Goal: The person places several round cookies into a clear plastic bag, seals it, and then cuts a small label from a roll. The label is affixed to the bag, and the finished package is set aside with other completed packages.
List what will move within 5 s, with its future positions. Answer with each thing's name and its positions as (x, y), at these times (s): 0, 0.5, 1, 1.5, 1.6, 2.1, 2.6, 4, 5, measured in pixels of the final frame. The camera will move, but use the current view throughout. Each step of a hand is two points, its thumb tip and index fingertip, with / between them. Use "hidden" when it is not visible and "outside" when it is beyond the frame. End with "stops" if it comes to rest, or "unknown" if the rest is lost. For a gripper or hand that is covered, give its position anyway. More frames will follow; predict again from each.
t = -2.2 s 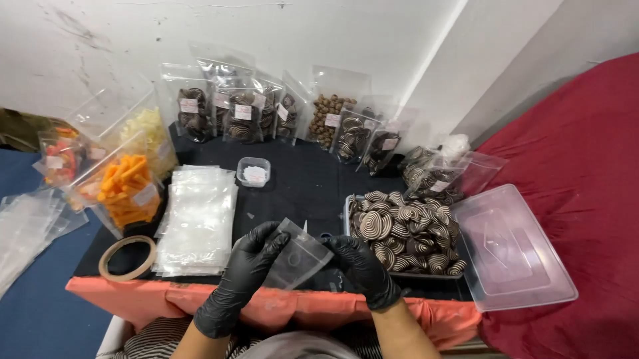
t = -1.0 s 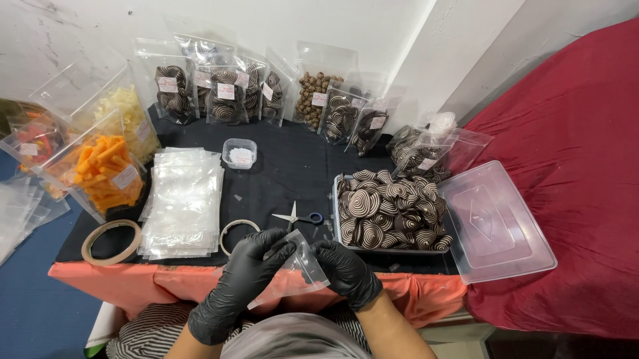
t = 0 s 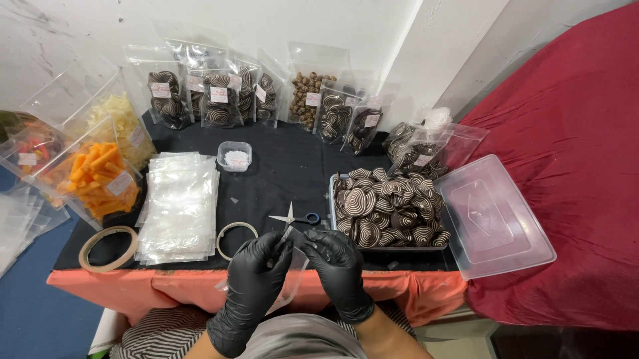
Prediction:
clear plastic zip bag: (288, 267) (280, 264) (296, 258) (284, 238) (288, 243) (299, 255) (281, 245) (301, 235) (305, 233)
left hand: (283, 244)/(284, 247) (291, 245)/(291, 241) (292, 263)/(289, 271) (291, 263)/(279, 270) (290, 259)/(281, 265) (299, 258)/(289, 256) (295, 246)/(295, 258) (271, 234)/(204, 203) (304, 245)/(290, 207)
right hand: (303, 244)/(311, 234) (303, 249)/(305, 247) (308, 258)/(297, 252) (313, 256)/(303, 261) (312, 261)/(305, 261) (310, 270)/(301, 269) (309, 264)/(308, 260) (321, 265)/(319, 252) (425, 193)/(433, 182)

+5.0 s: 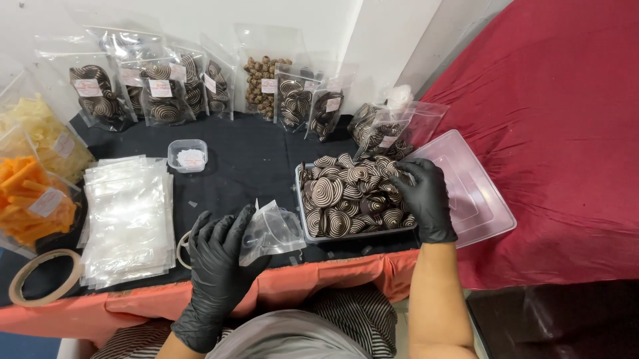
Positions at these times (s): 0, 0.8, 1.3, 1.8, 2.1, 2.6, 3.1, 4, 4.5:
clear plastic zip bag: (268, 233) (267, 232) (275, 233) (279, 238) (275, 238) (271, 235) (272, 234) (273, 211) (265, 196)
round spiral cookie: hidden hidden (324, 213) (288, 234) (261, 244) hidden hidden hidden hidden
round spiral cookie: hidden hidden hidden hidden hidden hidden (357, 173) (293, 197) (260, 200)
left hand: (269, 245)/(248, 208) (269, 245)/(247, 208) (276, 248)/(256, 211) (286, 250)/(263, 214) (279, 250)/(257, 213) (272, 248)/(252, 213) (272, 246)/(252, 212) (282, 233)/(257, 188) (276, 218)/(246, 181)
right hand: (390, 176)/(397, 164) (391, 162)/(395, 160) (332, 213)/(330, 203) (291, 226)/(292, 216) (295, 227)/(293, 217) (360, 169)/(366, 160) (356, 165)/(356, 158) (298, 193)/(303, 176) (273, 204)/(282, 186)

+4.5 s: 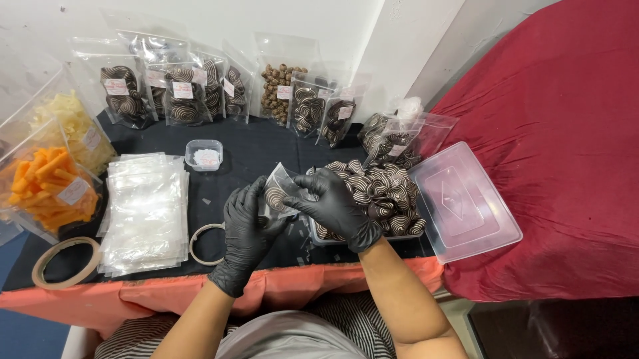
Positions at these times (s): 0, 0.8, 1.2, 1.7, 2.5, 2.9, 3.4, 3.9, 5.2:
clear plastic zip bag: (281, 194) (263, 199) (267, 196) (267, 195) (265, 200) (266, 206) (268, 215) (268, 205) (280, 213)
round spiral cookie: hidden (242, 211) (241, 206) (239, 202) (233, 198) (236, 202) (239, 209) (235, 212) (248, 216)
round spiral cookie: (276, 197) (272, 201) (273, 197) (271, 196) (264, 207) (258, 212) (256, 221) (251, 220) (265, 225)
left hand: (289, 216)/(262, 179) (250, 216)/(199, 194) (255, 209)/(243, 195) (258, 205)/(247, 196) (243, 203)/(239, 195) (248, 202)/(242, 197) (256, 217)/(247, 204) (234, 217)/(239, 205) (248, 222)/(253, 208)
right hand: (288, 201)/(297, 185) (290, 189)/(293, 179) (295, 190)/(304, 181) (290, 200)/(289, 189) (290, 215)/(284, 206) (297, 228)/(287, 220) (299, 233)/(286, 221) (380, 177)/(374, 165) (347, 196)/(345, 187)

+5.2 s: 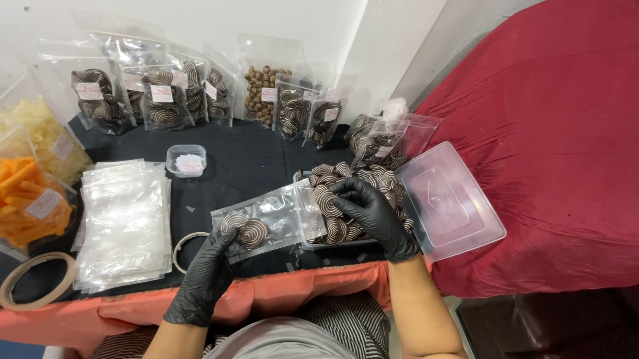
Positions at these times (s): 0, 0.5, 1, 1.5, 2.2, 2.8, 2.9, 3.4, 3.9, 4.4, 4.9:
clear plastic zip bag: (268, 220) (269, 223) (275, 226) (276, 232) (267, 226) stops
round spiral cookie: (234, 224) (236, 228) (241, 231) (243, 235) (233, 226) (232, 224) (231, 224) (231, 226) (231, 226) (231, 224) (236, 225)
round spiral cookie: (329, 203) (310, 216) (310, 215) (281, 225) (263, 219) (260, 216) (259, 216) (258, 216) (259, 215) stops
left hand: (234, 231)/(239, 216) (237, 233)/(242, 221) (244, 236)/(248, 226) (242, 241)/(244, 236) (233, 234)/(240, 222) (230, 234)/(233, 222) (229, 234)/(233, 223) (229, 235)/(234, 222) (229, 233)/(231, 221) (229, 232)/(235, 220) (235, 232)/(239, 221)
right hand: (335, 201)/(333, 192) (324, 211)/(318, 196) (325, 211)/(321, 202) (292, 227)/(302, 222) (329, 203)/(322, 195) (357, 198)/(354, 182) (359, 199)/(355, 184) (356, 200)/(353, 186) (370, 203)/(354, 185) (371, 200)/(354, 194) (368, 191)/(366, 183)

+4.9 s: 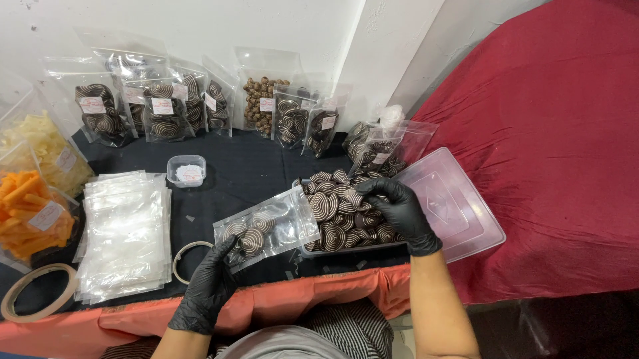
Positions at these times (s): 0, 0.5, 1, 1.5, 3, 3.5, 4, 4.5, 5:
clear plastic zip bag: (267, 228) (271, 236) (270, 229) (278, 228) (271, 227) (270, 228) (271, 231) (269, 230) (278, 238)
round spiral cookie: (251, 240) (252, 247) (258, 239) (265, 240) (259, 237) (258, 239) (259, 241) (257, 240) (264, 245)
round spiral cookie: (357, 195) (336, 214) (317, 216) (296, 233) (280, 233) (279, 235) (281, 237) (279, 236) (286, 244)
round spiral cookie: hidden hidden hidden hidden (345, 199) (323, 201) (322, 207) (322, 206) (316, 227)
right hand: (364, 197)/(363, 189) (339, 228)/(338, 223) (330, 213)/(333, 201) (319, 230)/(311, 215) (358, 196)/(356, 185) (339, 203)/(338, 193) (337, 212)/(337, 206) (339, 211)/(337, 209) (332, 219)/(333, 213)

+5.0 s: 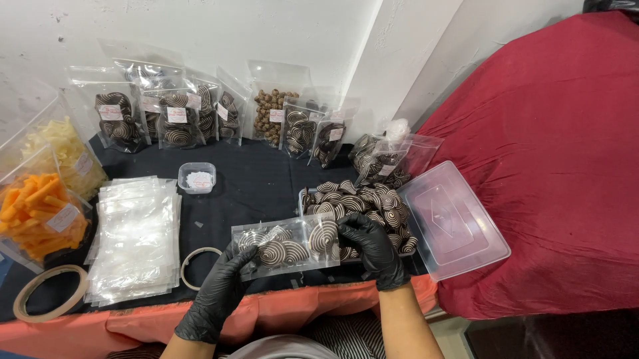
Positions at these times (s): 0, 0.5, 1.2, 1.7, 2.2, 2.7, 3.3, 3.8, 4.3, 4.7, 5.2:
clear plastic zip bag: (286, 246) (288, 246) (305, 270) (292, 274) (289, 267) (291, 252) (291, 251) (285, 267) stops
round spiral cookie: (253, 242) (256, 245) (274, 288) (266, 301) (266, 296) (270, 286) (276, 285) (273, 301) stops
round spiral cookie: (272, 253) (274, 256) (296, 285) (285, 292) (285, 285) (289, 273) (292, 269) (287, 283) (286, 281) (284, 284) (283, 286)
round spiral cookie: (294, 252) (295, 254) (315, 274) (300, 273) (299, 267) (302, 253) (306, 251) (299, 264) (295, 262) (293, 264) (292, 269)
round spiral cookie: (323, 236) (310, 237) (319, 252) (294, 253) (288, 250) (291, 238) (293, 236) (287, 248) (284, 249) (280, 251) (280, 258)
left hand: (254, 250)/(254, 238) (254, 253)/(254, 244) (255, 261)/(282, 253) (290, 271)/(293, 261) (288, 263)/(290, 254) (283, 256)/(296, 242) (278, 257)/(288, 241) (279, 247)/(288, 236) (276, 236)/(278, 241) (281, 232)/(282, 236) (273, 243)/(274, 237)
right hand: (339, 229)/(340, 223) (330, 235)/(329, 225) (335, 240)/(318, 239) (330, 227)/(309, 236) (308, 233)/(303, 231) (311, 229)/(310, 224) (313, 226)/(310, 215) (302, 236)/(298, 228) (301, 236)/(299, 226) (293, 238)/(296, 226) (292, 245)/(292, 237)

